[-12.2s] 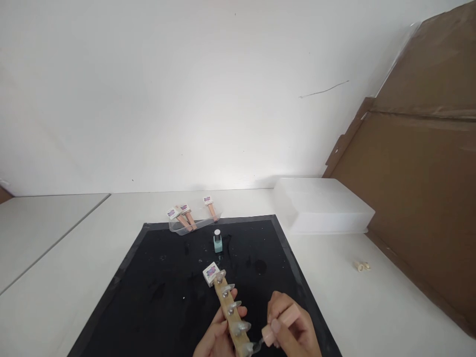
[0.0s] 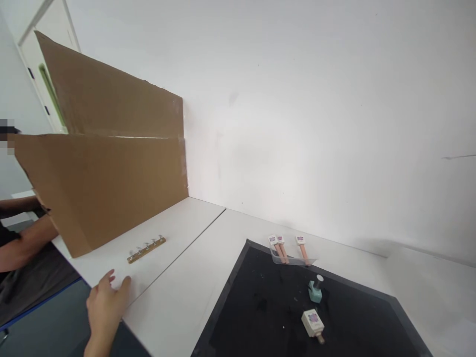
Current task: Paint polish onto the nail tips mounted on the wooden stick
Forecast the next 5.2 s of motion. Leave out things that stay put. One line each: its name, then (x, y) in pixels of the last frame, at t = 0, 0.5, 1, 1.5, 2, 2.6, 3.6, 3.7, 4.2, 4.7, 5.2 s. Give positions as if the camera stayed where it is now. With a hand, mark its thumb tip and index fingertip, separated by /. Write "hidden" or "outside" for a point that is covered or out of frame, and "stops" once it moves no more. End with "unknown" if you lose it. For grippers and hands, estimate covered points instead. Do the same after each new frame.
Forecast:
wooden stick with nail tips: (147, 250) (150, 246) (261, 240) outside outside outside stops
pink polish brush cap: hidden hidden hidden (467, 333) (448, 335) (442, 337) (435, 335) (436, 335) (433, 353) (427, 355) (427, 352)
white square polish bottle: (312, 322) (312, 322) (312, 322) (312, 322) (312, 322) (313, 322) (305, 302) (305, 302) (308, 306) (301, 299) (297, 299)
left hand: (132, 276)/(116, 274) (145, 249)/(135, 249) (243, 244)/(236, 229) outside/(378, 330) outside/(371, 342) (315, 322)/(341, 309) (324, 301)/(322, 289) (325, 302)/(321, 289) (329, 308)/(325, 292) (323, 302)/(325, 285) (312, 306)/(314, 287)

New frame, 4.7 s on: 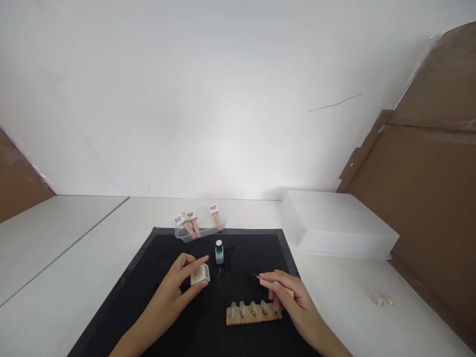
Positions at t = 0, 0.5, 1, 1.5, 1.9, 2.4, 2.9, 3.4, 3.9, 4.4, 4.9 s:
pink polish brush cap: (271, 286) (273, 281) (269, 298) (250, 331) (248, 331) (244, 337) (242, 341) (253, 332) (254, 327) (252, 334) (244, 347)
white square polish bottle: (200, 275) (200, 275) (203, 269) (211, 295) (214, 308) (219, 317) (221, 321) (209, 301) (210, 295) (215, 307) (220, 320)
left hand: (204, 277)/(211, 257) (199, 283)/(205, 261) (203, 278)/(206, 260) (204, 311)/(215, 275) (203, 327)/(220, 288) (207, 340)/(224, 296) (206, 348)/(227, 299) (198, 321)/(212, 282) (199, 310)/(213, 276) (204, 329)/(219, 287) outside/(219, 319)
right hand: (271, 281)/(256, 280) (272, 275)/(258, 274) (265, 296)/(251, 284) (254, 324)/(235, 315) (251, 325)/(237, 320) (246, 328)/(239, 335) (241, 334)/(244, 347) (256, 334)/(254, 327) (257, 331)/(255, 328) (255, 335)/(256, 339) (249, 336)/outside

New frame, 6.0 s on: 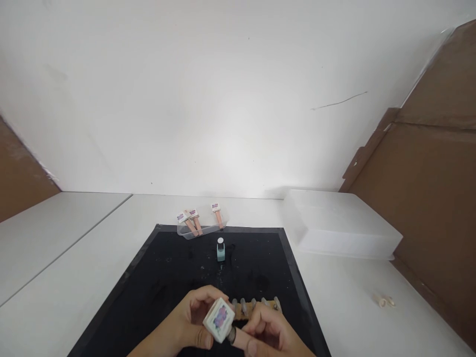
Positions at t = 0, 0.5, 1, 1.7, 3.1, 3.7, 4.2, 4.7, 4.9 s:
pink polish brush cap: (246, 342) (255, 327) (266, 313) (267, 314) (267, 315) (271, 308) (286, 282) (291, 276) (291, 277)
white square polish bottle: (219, 319) (206, 284) (212, 280) (203, 270) (212, 283) stops
left hand: (212, 344)/(225, 302) (205, 297)/(215, 271) (216, 287)/(220, 270) (196, 264)/(212, 268) (213, 293)/(218, 274) (209, 292)/(217, 266) (195, 298)/(207, 276) (221, 324)/(229, 307) (223, 323)/(232, 302)
right hand: (247, 342)/(251, 339) (254, 321)/(257, 324) (267, 305)/(267, 315) (268, 306)/(267, 317) (268, 306)/(267, 315) (272, 299)/(270, 311) (289, 275)/(288, 289) (294, 271)/(288, 273) (293, 273)/(288, 274)

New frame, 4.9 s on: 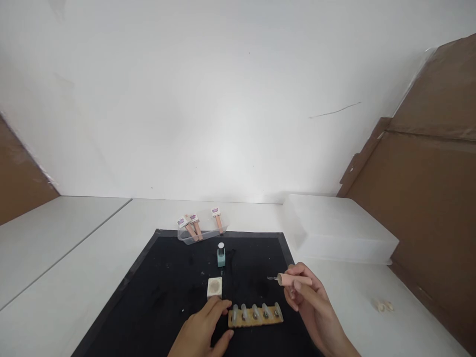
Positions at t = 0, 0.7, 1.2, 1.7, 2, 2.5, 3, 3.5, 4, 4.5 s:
wooden stick with nail tips: (256, 315) (260, 333) (262, 331) (262, 333) (262, 332) (261, 332) (261, 331) (261, 332) (260, 331) (258, 328)
pink polish brush cap: (292, 281) (282, 307) (273, 328) (272, 316) (273, 332) (276, 329) (277, 326) (277, 316) (274, 307) (269, 322)
left hand: (225, 330)/(234, 308) outside/(242, 341) outside/(247, 343) outside/(247, 343) outside/(247, 341) outside/(248, 343) outside/(248, 342) outside/(249, 346) outside/(247, 342) (249, 346)/(244, 333)
right hand: (295, 277)/(289, 278) (279, 302)/(273, 304) (268, 328)/(269, 336) (269, 316)/(270, 323) (268, 328)/(273, 341) (270, 325)/(276, 337) (272, 325)/(273, 331) (275, 317)/(272, 320) (272, 311)/(269, 314) (265, 322)/(263, 327)

